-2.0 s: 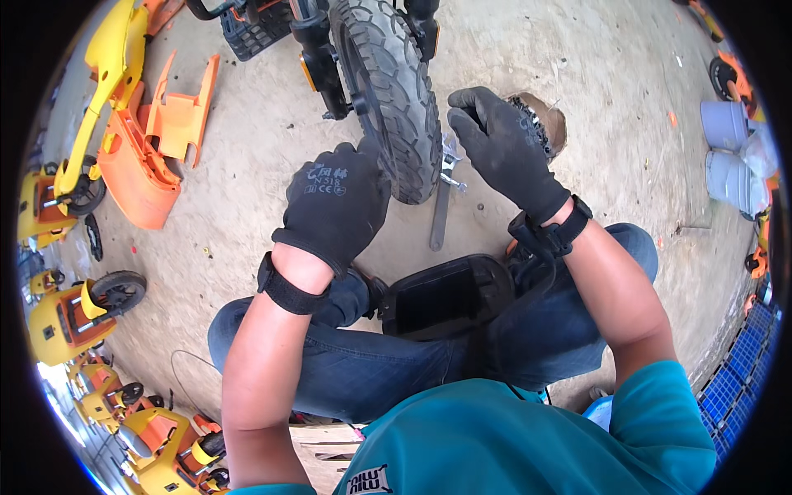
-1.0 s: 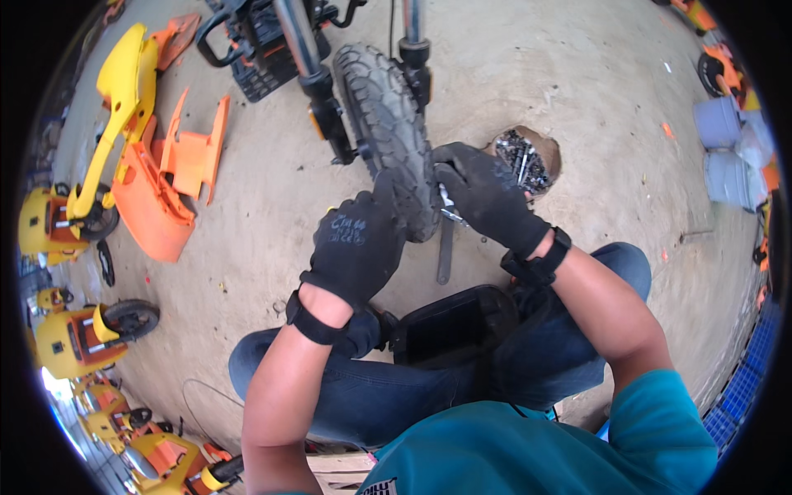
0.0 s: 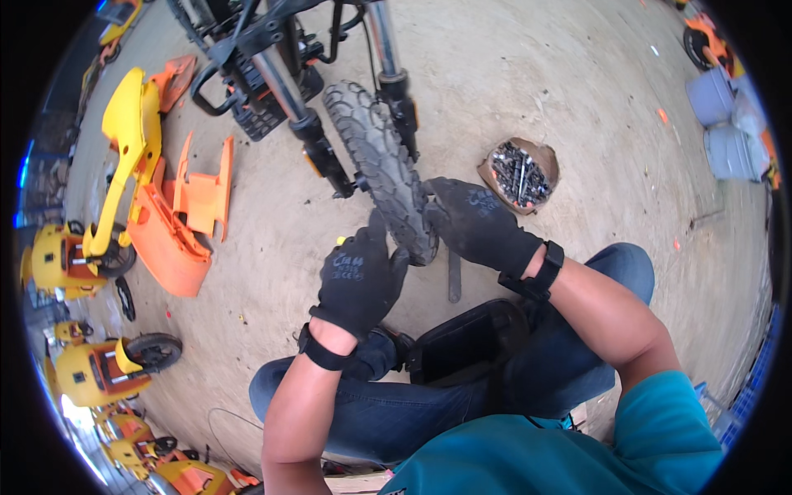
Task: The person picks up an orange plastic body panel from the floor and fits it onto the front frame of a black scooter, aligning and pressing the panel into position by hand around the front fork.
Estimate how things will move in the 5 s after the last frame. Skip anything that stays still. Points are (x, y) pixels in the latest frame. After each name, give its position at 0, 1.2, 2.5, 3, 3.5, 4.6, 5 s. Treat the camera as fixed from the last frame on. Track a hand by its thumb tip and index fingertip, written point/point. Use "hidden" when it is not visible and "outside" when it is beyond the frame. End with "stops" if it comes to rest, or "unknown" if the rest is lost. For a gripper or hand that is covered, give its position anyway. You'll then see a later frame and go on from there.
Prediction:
left hand: (400, 257)/(376, 211) (407, 254)/(381, 213) (410, 254)/(400, 230) (410, 260)/(396, 232) (413, 259)/(400, 238) (407, 265)/(388, 253) (385, 252)/(363, 228)
right hand: (430, 212)/(425, 192) (432, 218)/(432, 184) (438, 205)/(434, 176) (433, 206)/(431, 174) (437, 208)/(434, 177) (432, 210)/(436, 177) (442, 223)/(444, 203)

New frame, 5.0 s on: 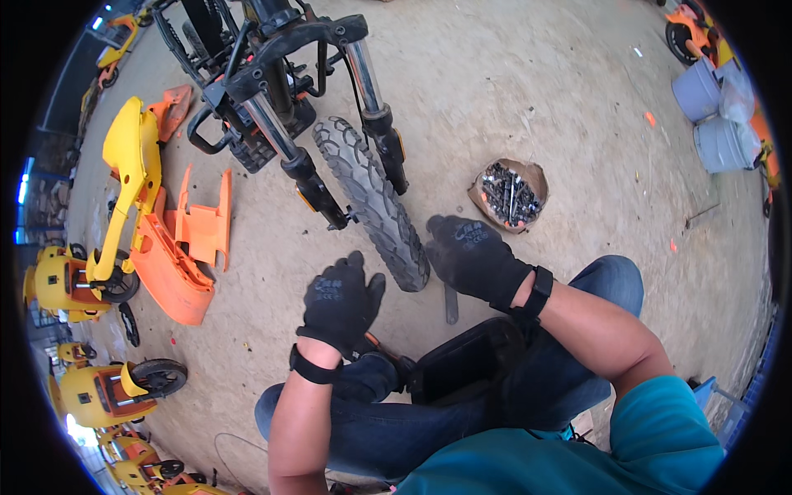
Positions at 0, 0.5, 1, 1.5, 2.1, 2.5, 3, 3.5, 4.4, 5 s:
left hand: (379, 279)/(357, 258) (367, 277)/(351, 252) (341, 242)/(340, 227) (344, 228)/(349, 224) (347, 237)/(350, 234) (347, 237)/(351, 234) (347, 232)/(353, 228) (353, 239)/(357, 227) (354, 227)/(364, 219) (378, 241)/(373, 220)
right hand: (432, 249)/(433, 230) (463, 324)/(462, 314) (463, 332)/(465, 323) (458, 334)/(461, 324) (454, 333)/(455, 324) (451, 336)/(449, 319) (450, 334)/(452, 324) (447, 334)/(446, 320) (451, 325)/(452, 318) (457, 321)/(455, 311)

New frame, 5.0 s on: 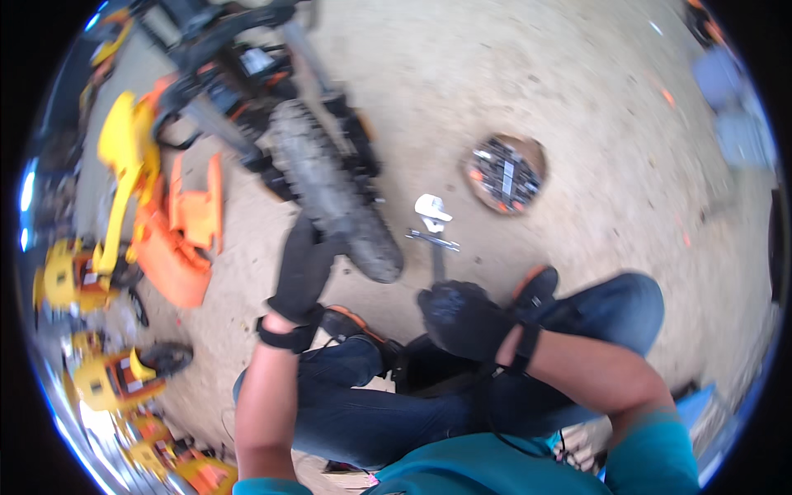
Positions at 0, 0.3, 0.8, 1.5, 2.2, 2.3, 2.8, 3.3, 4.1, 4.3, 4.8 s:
left hand: (340, 234)/(337, 210) (367, 240)/(343, 237) (386, 290)/(387, 287) (395, 312)/(396, 299) (411, 324)/(405, 313) (415, 323)/(408, 313) (418, 333)/(408, 314) (249, 368)/(247, 364) outside outside (236, 434)/(242, 430)
right hand: (431, 318)/(429, 307) (437, 315)/(434, 301) (427, 320)/(421, 304) (418, 318)/(421, 305) (436, 334)/(415, 321) (438, 334)/(413, 319) (423, 340)/(411, 325) (424, 345)/(425, 336) (224, 112)/(216, 92) (239, 98)/(240, 93) (244, 103)/(248, 102)

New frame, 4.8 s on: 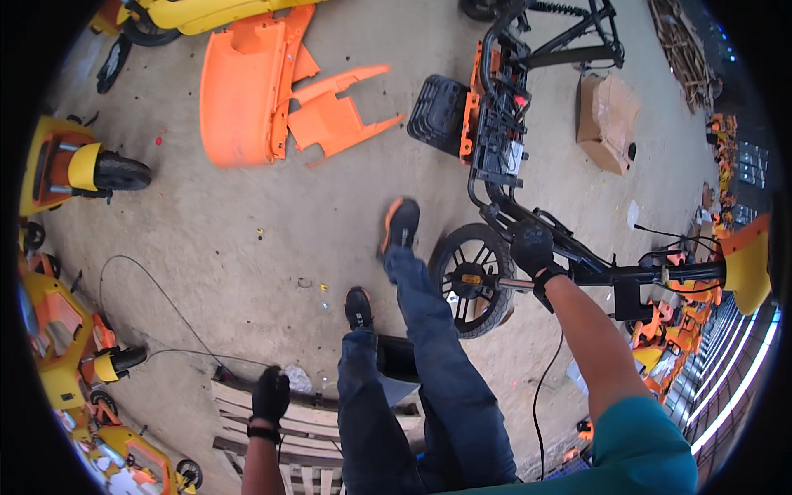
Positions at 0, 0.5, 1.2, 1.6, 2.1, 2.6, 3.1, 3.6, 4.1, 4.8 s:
orange plastic body panel: (243, 99) (243, 99) (243, 99) (243, 99) (233, 88) (228, 94) (177, 154) (204, 186) (273, 231) (386, 343)
left hand: (285, 375)/(280, 369) (317, 276)/(310, 267) (283, 197)/(278, 194) (259, 173)/(251, 173) (280, 96)/(256, 93) (248, 101)/(233, 101) (186, 155)/(177, 150) (208, 212)/(202, 209) (268, 275)/(262, 272) (400, 366)/(397, 347)
right hand: (512, 236)/(510, 231) (508, 256)/(507, 242) (515, 266)/(516, 264) (522, 269)/(524, 272) (522, 272)/(522, 272) (517, 267)/(516, 265) (512, 258)/(513, 255) (514, 246)/(515, 237) (504, 233)/(516, 209) (379, 389)/(406, 372)

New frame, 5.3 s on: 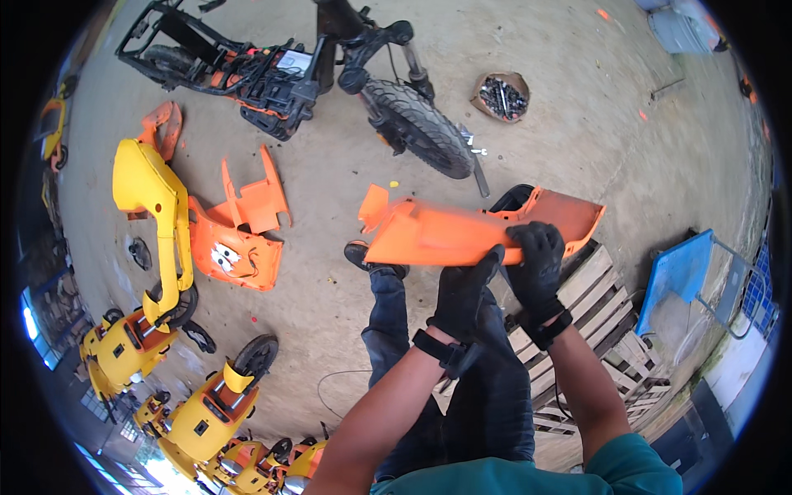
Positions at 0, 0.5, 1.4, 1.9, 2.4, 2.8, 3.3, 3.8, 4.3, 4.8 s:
orange plastic body panel: (470, 233) (551, 163) (589, 116) (583, 104) (460, 184) (380, 206) (343, 175) (344, 128) (316, 140) (319, 134)
black plastic storage bin: (514, 200) (514, 200) (514, 200) (514, 200) (514, 200) (514, 200) (514, 200) (507, 226) (513, 236) (539, 230)
left hand: (492, 259)/(489, 243) (431, 235)/(434, 229) (405, 187)/(403, 188) (410, 185)/(405, 183) (408, 244)/(396, 231) (440, 250)/(401, 220) (376, 216)/(357, 203) (340, 175)/(331, 154) (302, 167)/(293, 142) (305, 160)/(297, 136)
right hand: (513, 249)/(516, 231) (599, 203)/(604, 200) (624, 162)/(627, 162) (612, 178)/(611, 173) (505, 254)/(512, 232) (441, 283)/(445, 262) (388, 267)/(385, 239) (492, 242)/(491, 240) (519, 237)/(517, 221) (551, 235)/(554, 222)

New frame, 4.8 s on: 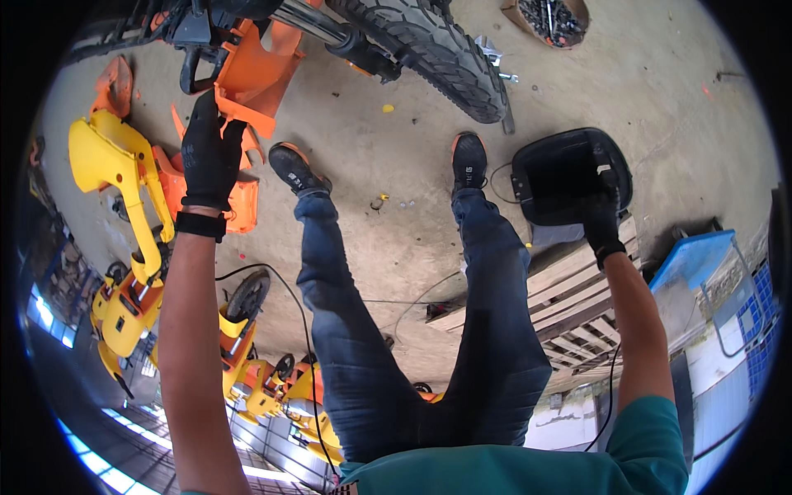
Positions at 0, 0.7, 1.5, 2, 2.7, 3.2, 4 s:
orange plastic body panel: (256, 72) (272, 73) (276, 62) (273, 64) (266, 53) (280, 40) (286, 23)
black plastic storage bin: (569, 183) (512, 196) (373, 217) (382, 212) (372, 207) stops
left hand: (238, 119)/(220, 87) (260, 102)/(246, 75) (262, 116)/(243, 76) (247, 109)/(225, 78) (252, 101)/(224, 77) (257, 88)/(242, 77) (303, 75)/(275, 57)
right hand: (585, 199)/(591, 185) (526, 252)/(521, 233) (377, 221)/(381, 223) (387, 237)/(389, 225) (314, 113)/(314, 85) (274, 132)/(289, 111) (331, 40)/(328, 6)

